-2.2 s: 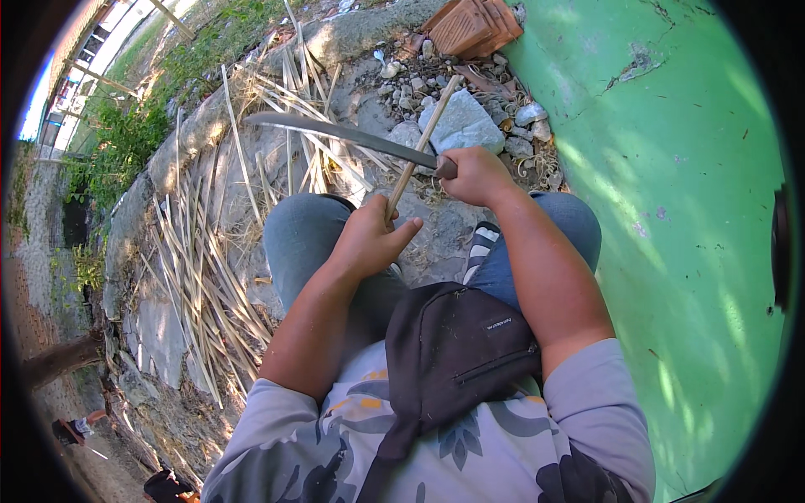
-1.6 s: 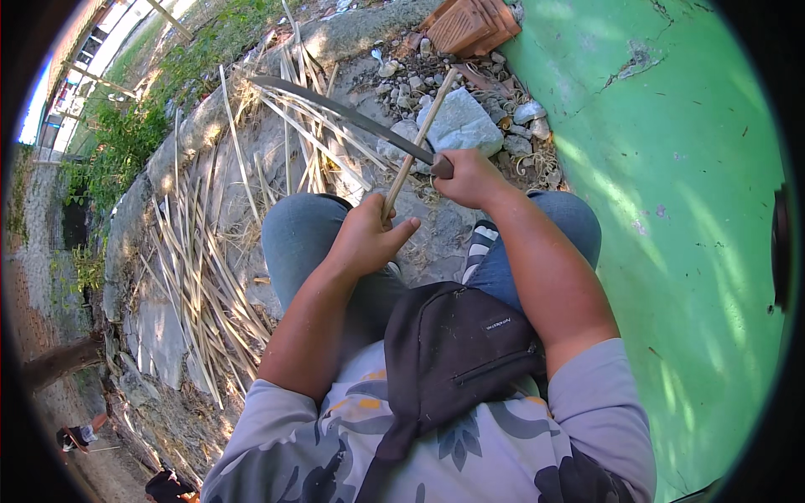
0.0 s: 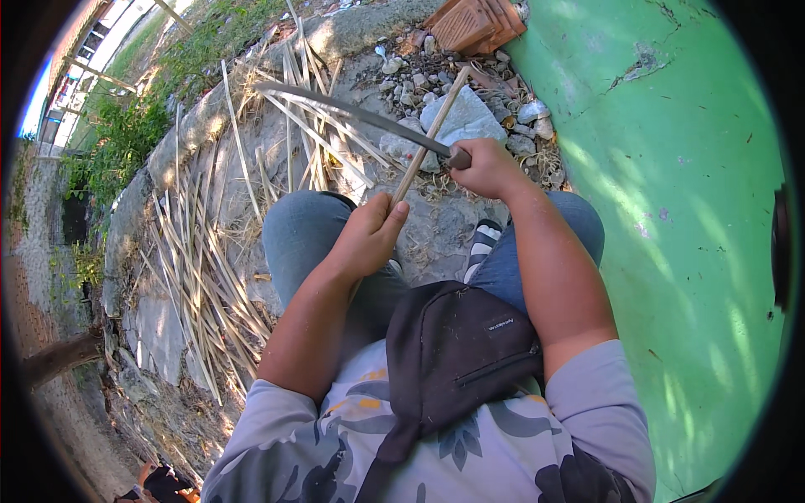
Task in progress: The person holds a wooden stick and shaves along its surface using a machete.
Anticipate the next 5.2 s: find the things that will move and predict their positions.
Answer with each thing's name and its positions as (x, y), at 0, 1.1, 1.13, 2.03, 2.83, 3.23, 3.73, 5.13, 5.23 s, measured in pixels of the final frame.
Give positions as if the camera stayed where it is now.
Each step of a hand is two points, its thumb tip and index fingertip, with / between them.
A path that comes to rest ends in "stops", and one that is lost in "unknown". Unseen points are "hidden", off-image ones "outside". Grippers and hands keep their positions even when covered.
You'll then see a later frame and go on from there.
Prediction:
machete: (367, 117) (344, 159) (346, 156) (376, 91) (373, 90) (368, 92) (373, 85) (351, 130) (363, 111)
left hand: (408, 205)/(392, 223) (400, 192)/(397, 213) (401, 193)/(398, 213) (416, 219)/(395, 219) (403, 206)/(384, 215) (399, 201)/(386, 215) (396, 212)/(379, 216) (388, 229)/(380, 215) (389, 233)/(382, 219)
right hand: (452, 172)/(452, 163) (443, 180)/(442, 170) (443, 180)/(442, 170) (448, 164)/(451, 155) (443, 154)/(456, 142) (454, 145)/(468, 143) (461, 144)/(469, 141) (458, 147)/(469, 143) (465, 143)/(475, 138)

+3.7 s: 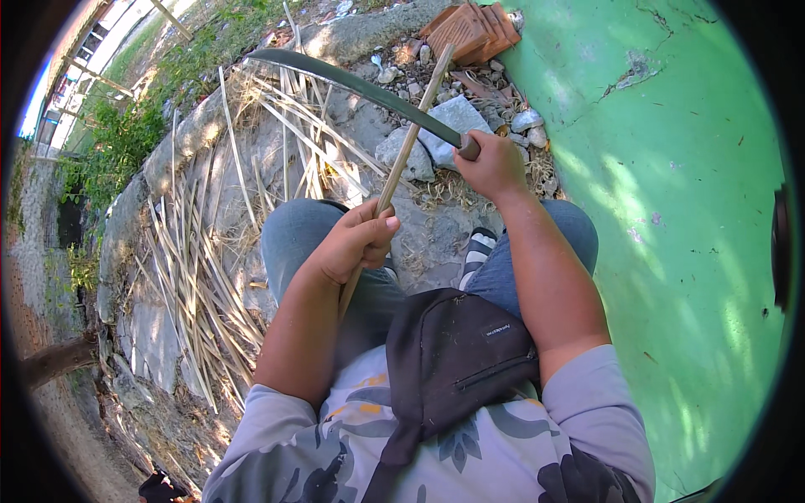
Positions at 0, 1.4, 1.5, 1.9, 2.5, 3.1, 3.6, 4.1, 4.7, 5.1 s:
machete: (374, 93) (350, 137) (363, 119) (380, 86) (416, 67) (377, 85) (364, 101) (334, 151) (358, 137) (383, 58)
long thin wooden stick: (391, 184) (397, 179) (402, 182) (399, 179) (398, 182) (378, 217) (353, 261) (364, 261) (368, 262) (369, 237)
left hand: (396, 219)/(379, 223) (387, 236)/(379, 223) (389, 240)/(381, 226) (391, 235)/(384, 223) (394, 233)/(384, 223) (369, 263)/(361, 270) (341, 315)/(337, 315) (338, 319)/(344, 313) (366, 316)/(356, 308) (378, 287)/(365, 286)
right hand: (459, 153)/(467, 149) (456, 156)/(467, 151) (464, 152)/(473, 147) (459, 152)/(467, 148) (466, 143)/(476, 144) (458, 149)/(469, 144) (451, 160)/(458, 156) (439, 172)/(446, 164) (442, 167)/(451, 161) (434, 153)/(451, 155)

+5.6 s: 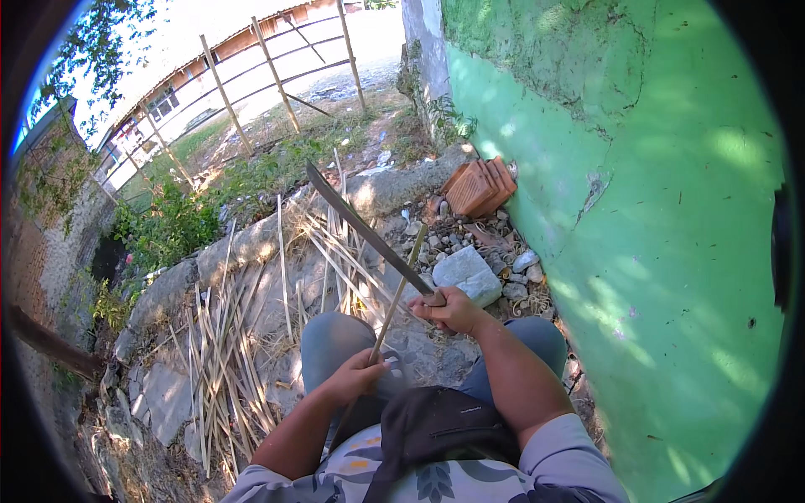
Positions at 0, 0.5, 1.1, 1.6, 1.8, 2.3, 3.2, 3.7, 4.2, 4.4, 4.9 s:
machete: (375, 240) (366, 243) (376, 236) (407, 211) (395, 223) (355, 328) (354, 311) (350, 325) (358, 302) (348, 310) (353, 310)
long thin wooden stick: (382, 332) (399, 335) (383, 364) (393, 355) (395, 345) (402, 349) (393, 341) (394, 338) stops
left hand: (389, 364)/(381, 366) (396, 381)/(387, 370) (323, 462)/(314, 456) (322, 466)/(323, 466) (324, 461)/(328, 464) (321, 454)/(323, 470) (324, 439)/(316, 453) (327, 438)/(318, 451) stops
right hand: (415, 311)/(416, 310) (413, 317)/(417, 321) (417, 306)/(424, 311) (430, 298)/(431, 301) (429, 299)/(437, 297) (428, 327)/(433, 321) (432, 323)/(439, 317) (427, 328)/(432, 320) (428, 322)/(433, 317) (425, 322)/(429, 318) (428, 320)/(430, 311)

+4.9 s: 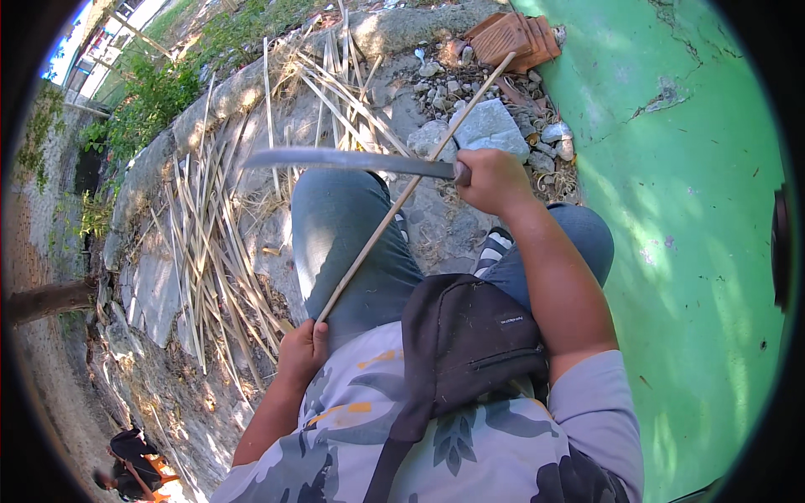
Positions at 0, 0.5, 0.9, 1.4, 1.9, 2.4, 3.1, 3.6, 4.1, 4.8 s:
machete: (360, 161) (386, 129) (385, 132) (378, 136) (363, 148) (355, 162) (380, 138) (418, 83) (375, 137) (374, 139)
right hand: (458, 181)/(460, 170) (479, 162)/(483, 156) (477, 158)/(482, 153) (471, 163)/(477, 158) (467, 167)/(470, 161) (466, 168)/(468, 162) (477, 163)/(480, 157) (490, 145)/(492, 140) (471, 163)/(475, 158) (471, 164)/(474, 159)

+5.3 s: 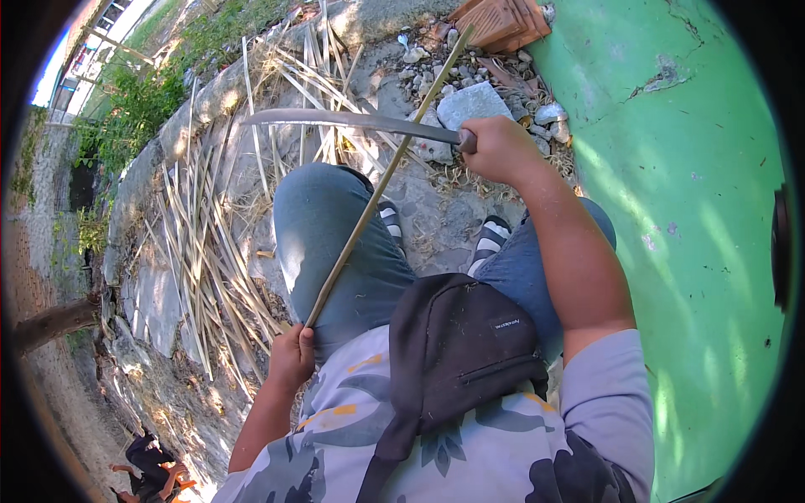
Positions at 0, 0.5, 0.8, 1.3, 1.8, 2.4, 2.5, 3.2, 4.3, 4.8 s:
machete: (365, 121) (378, 124) (357, 136) (384, 101) (375, 112) (411, 80) (394, 77) (343, 159) (351, 134) (341, 132)
long thin wooden stick: (387, 176) (394, 190) (397, 188) (397, 188) (398, 186) (399, 191) (399, 188) (402, 181) (398, 182) (405, 181)
right hand: (466, 154)/(467, 147) (478, 152)/(478, 142) (469, 156)/(465, 149) (474, 144)/(476, 139) (473, 145)/(473, 138) (483, 138)/(483, 134) (479, 136)/(480, 130) (461, 155)/(461, 147) (463, 156)/(465, 146) (454, 159)/(464, 148)

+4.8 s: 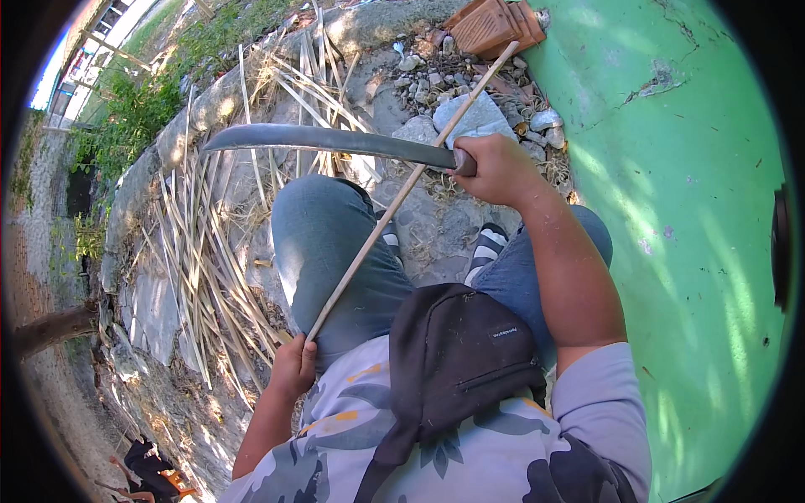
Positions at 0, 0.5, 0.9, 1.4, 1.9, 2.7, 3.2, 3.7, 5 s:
machete: (342, 141) (341, 146) (337, 130) (335, 135) (348, 106) (369, 91) (379, 82) (394, 75) (434, 49)
right hand: (455, 169)/(465, 158) (458, 166)/(464, 157) (451, 173)/(457, 161) (456, 167)/(458, 158) (461, 156)/(464, 147) (462, 152)/(467, 142) (464, 148)/(467, 139) (475, 144)/(478, 136) (482, 138)/(485, 132)

